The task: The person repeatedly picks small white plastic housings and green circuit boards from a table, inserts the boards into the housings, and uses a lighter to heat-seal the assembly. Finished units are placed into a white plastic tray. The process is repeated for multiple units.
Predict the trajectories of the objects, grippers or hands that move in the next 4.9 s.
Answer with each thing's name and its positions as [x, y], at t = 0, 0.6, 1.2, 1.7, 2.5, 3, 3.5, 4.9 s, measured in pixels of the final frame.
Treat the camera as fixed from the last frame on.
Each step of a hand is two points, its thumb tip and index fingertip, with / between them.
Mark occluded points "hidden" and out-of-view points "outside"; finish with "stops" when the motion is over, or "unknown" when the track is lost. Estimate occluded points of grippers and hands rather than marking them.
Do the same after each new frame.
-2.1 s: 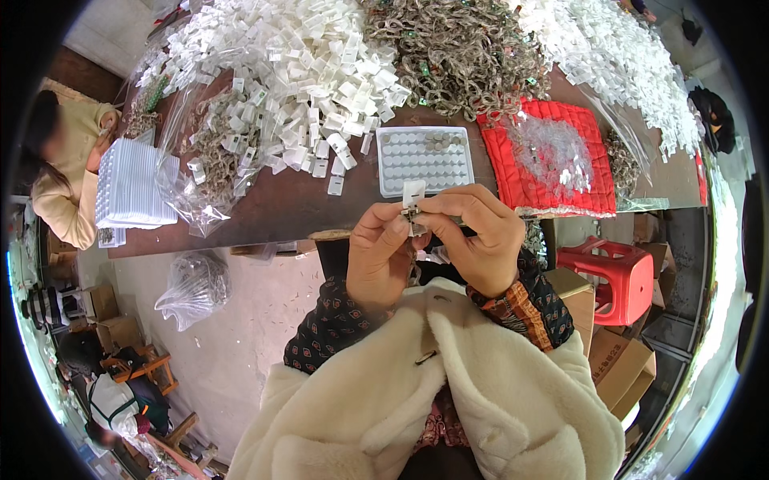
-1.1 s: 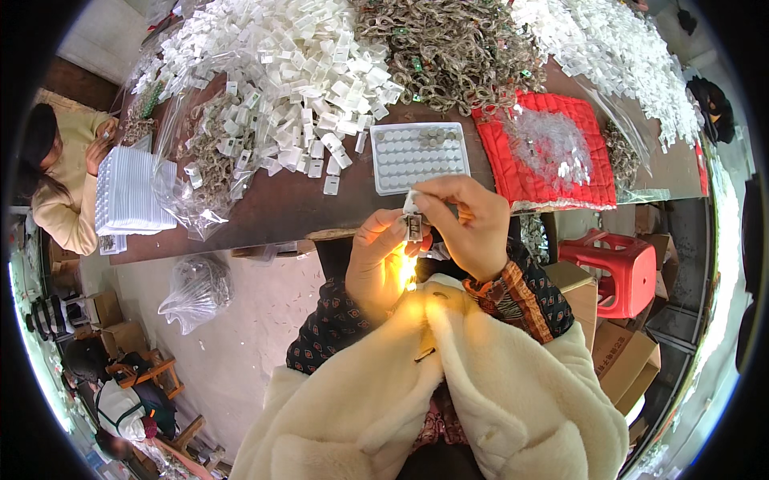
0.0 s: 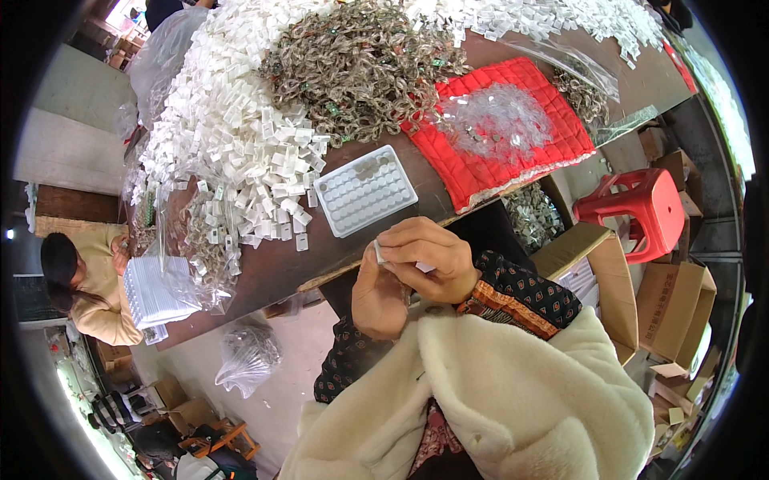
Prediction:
white plastic housing with LED string: [380, 252] [407, 250] [418, 256] [414, 255] [403, 268] [373, 270] [294, 292] hidden
left hand: [365, 251]/[390, 238] [402, 259]/[417, 248] [406, 262]/[415, 246] [407, 260]/[410, 250] [389, 275]/[393, 260] [360, 273]/[366, 262] [280, 292]/[288, 277] [317, 261]/[320, 245]
right hand: [387, 272]/[387, 257] [426, 261]/[418, 251] [441, 265]/[435, 253] [474, 194]/[472, 173] [429, 250]/[421, 243] [383, 265]/[378, 256] [316, 258]/[299, 244] [392, 146]/[387, 137]

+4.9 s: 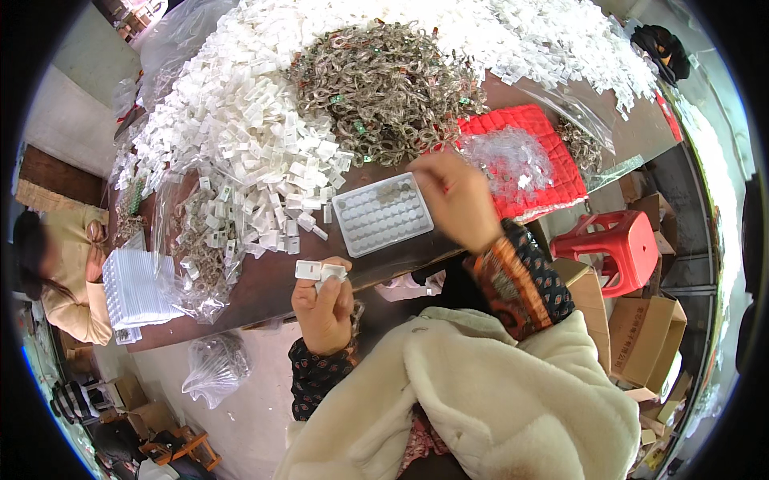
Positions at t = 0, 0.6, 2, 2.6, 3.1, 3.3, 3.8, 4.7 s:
small white plastic housing: [320, 271] [348, 252] [351, 259] [352, 261] [352, 254] [360, 248] [356, 246] [356, 243]
green circuit board with LED string: hidden [464, 101] [401, 279] [389, 287] [381, 280] [384, 273] [382, 279] [383, 280]
left hand: [333, 279]/[337, 263] [351, 264]/[352, 244] [369, 279]/[352, 271] [353, 279]/[350, 270] [353, 272]/[352, 264] [359, 268]/[358, 261] [350, 262]/[353, 252] [355, 264]/[353, 253]
right hand: [420, 174]/[417, 165] [473, 125]/[468, 114] [390, 283]/[379, 264] [379, 279]/[393, 264] [387, 280]/[375, 265] [385, 271]/[375, 260] [402, 198]/[391, 189] [381, 252]/[364, 239]

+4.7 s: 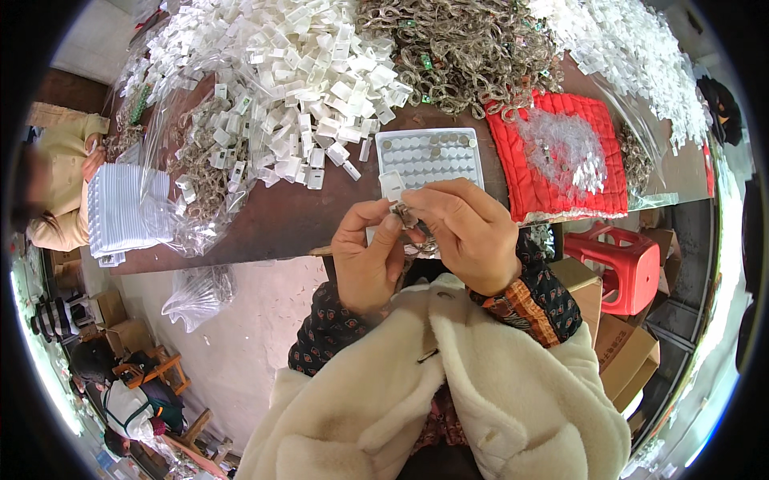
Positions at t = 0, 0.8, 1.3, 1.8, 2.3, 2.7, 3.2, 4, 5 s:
small white plastic housing: [395, 194] [363, 188] [376, 198] [413, 227] [431, 227] [426, 239] [456, 239] [451, 233] [448, 249]
green circuit board with LED string: [419, 246] [394, 233] [401, 257] [420, 279] [436, 267] [429, 282] [454, 283] [449, 281] [444, 286]
left hand: [389, 219]/[390, 204] [355, 205]/[359, 195] [365, 218]/[373, 209] [390, 239]/[402, 235] [409, 225]/[425, 222] [404, 231]/[422, 230] [443, 237]/[452, 236] [438, 234]/[445, 222] [432, 247]/[436, 238]
right hand: [427, 214]/[414, 195] [392, 169]/[386, 160] [399, 226]/[388, 207] [418, 217]/[415, 201] [440, 242]/[434, 233] [442, 253]/[441, 249] [509, 221]/[509, 205] [537, 177]/[539, 170] [461, 246]/[462, 237]

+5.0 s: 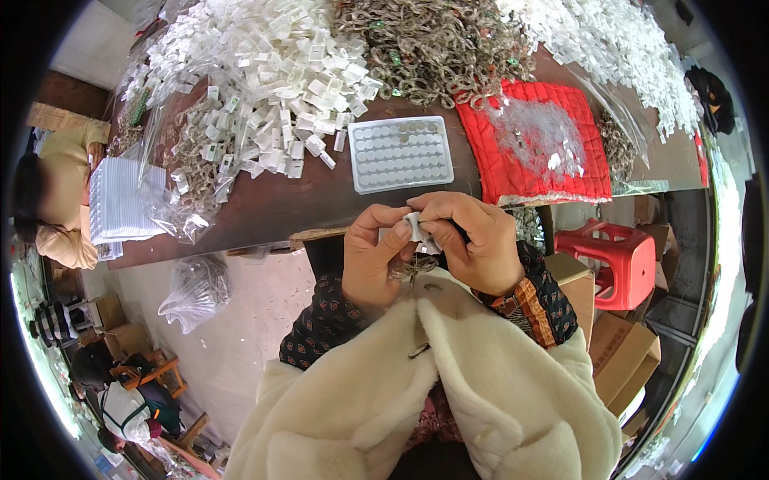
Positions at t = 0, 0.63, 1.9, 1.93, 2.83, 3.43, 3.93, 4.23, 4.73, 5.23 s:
small white plastic housing: [415, 227] hidden [365, 213] [365, 212] [347, 229] [343, 242] [340, 238] [343, 242] [334, 239] [331, 223]
small white plastic housing: hidden hidden [391, 200] [390, 199] [367, 210] [366, 207] [359, 197] [366, 197] [354, 198] [355, 192]
green circuit board with LED string: hidden hidden [513, 62] [513, 63] [393, 219] [386, 226] [389, 226] [386, 222] [382, 234] [383, 217]
left hand: [400, 225]/[404, 217] [324, 197]/[334, 211] [385, 213]/[387, 200] [385, 212]/[387, 199] [381, 230]/[366, 211] [381, 235]/[357, 224] [373, 224]/[356, 214] [371, 224]/[356, 212] [355, 228]/[348, 212] [346, 205]/[352, 198]
right hand: [428, 223]/[426, 213] [389, 94]/[375, 85] [500, 78]/[507, 71] [505, 77]/[510, 69] [408, 220]/[401, 206] [402, 236]/[391, 218] [396, 231]/[383, 209] [397, 227]/[393, 208] [386, 233]/[382, 216] [437, 145]/[431, 132]

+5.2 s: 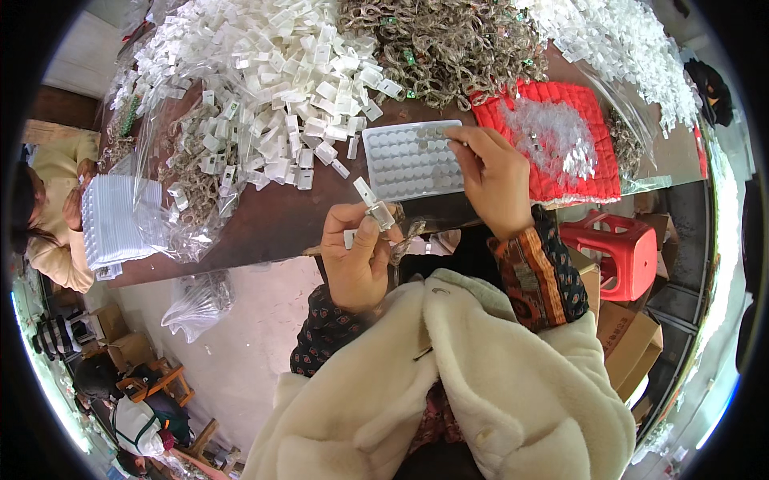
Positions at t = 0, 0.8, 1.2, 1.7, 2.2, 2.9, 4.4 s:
small white plastic housing: [350, 239] [360, 231] [363, 233] [356, 226] [375, 214] hidden hidden
small white plastic housing: [374, 204] [385, 190] [392, 194] [384, 192] [412, 201] [397, 215] [420, 240]
green circuit board with LED string: [405, 230] [405, 238] [407, 238] [404, 230] [420, 228] [412, 241] [436, 274]
left hand: [365, 219]/[370, 210] [378, 215]/[379, 202] [383, 214]/[386, 203] [370, 207]/[378, 198] [396, 200]/[396, 198] [384, 202]/[388, 190] [404, 243]/[411, 222]
right hand: [457, 151]/[451, 137] [413, 210]/[397, 203] [409, 205]/[399, 193] [437, 147]/[429, 133] [421, 193]/[415, 189] [417, 217]/[409, 200] [443, 249]/[435, 243]

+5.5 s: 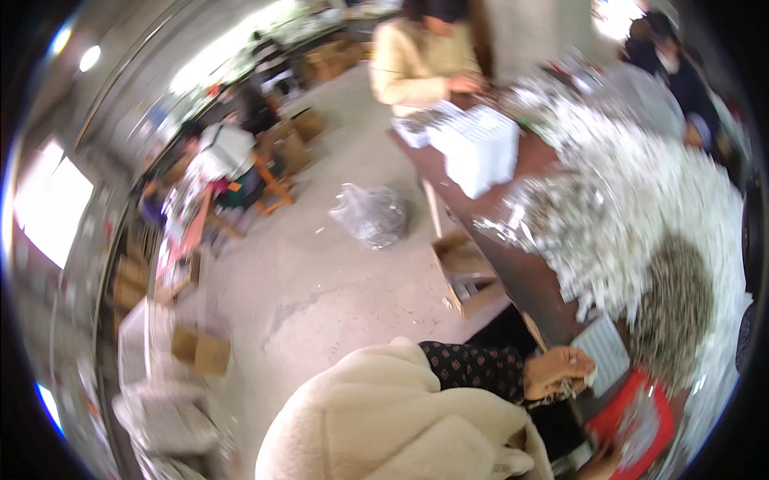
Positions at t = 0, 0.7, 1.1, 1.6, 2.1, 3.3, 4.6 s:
small white plastic housing: [588, 376] [569, 300] [568, 383] [563, 385] [565, 380] [550, 376] hidden
left hand: [587, 368]/[589, 367] [595, 312]/[590, 311] [571, 385]/[569, 380] [565, 385]/[565, 380] [568, 388]/[569, 382] [550, 388]/[551, 381] [561, 372]/[551, 372]
right hand: [608, 439]/[612, 443] [614, 418]/[627, 410] [590, 385]/[592, 371] [582, 387]/[583, 381] [581, 386]/[582, 384] [636, 414]/[642, 409] [715, 376]/[711, 368]

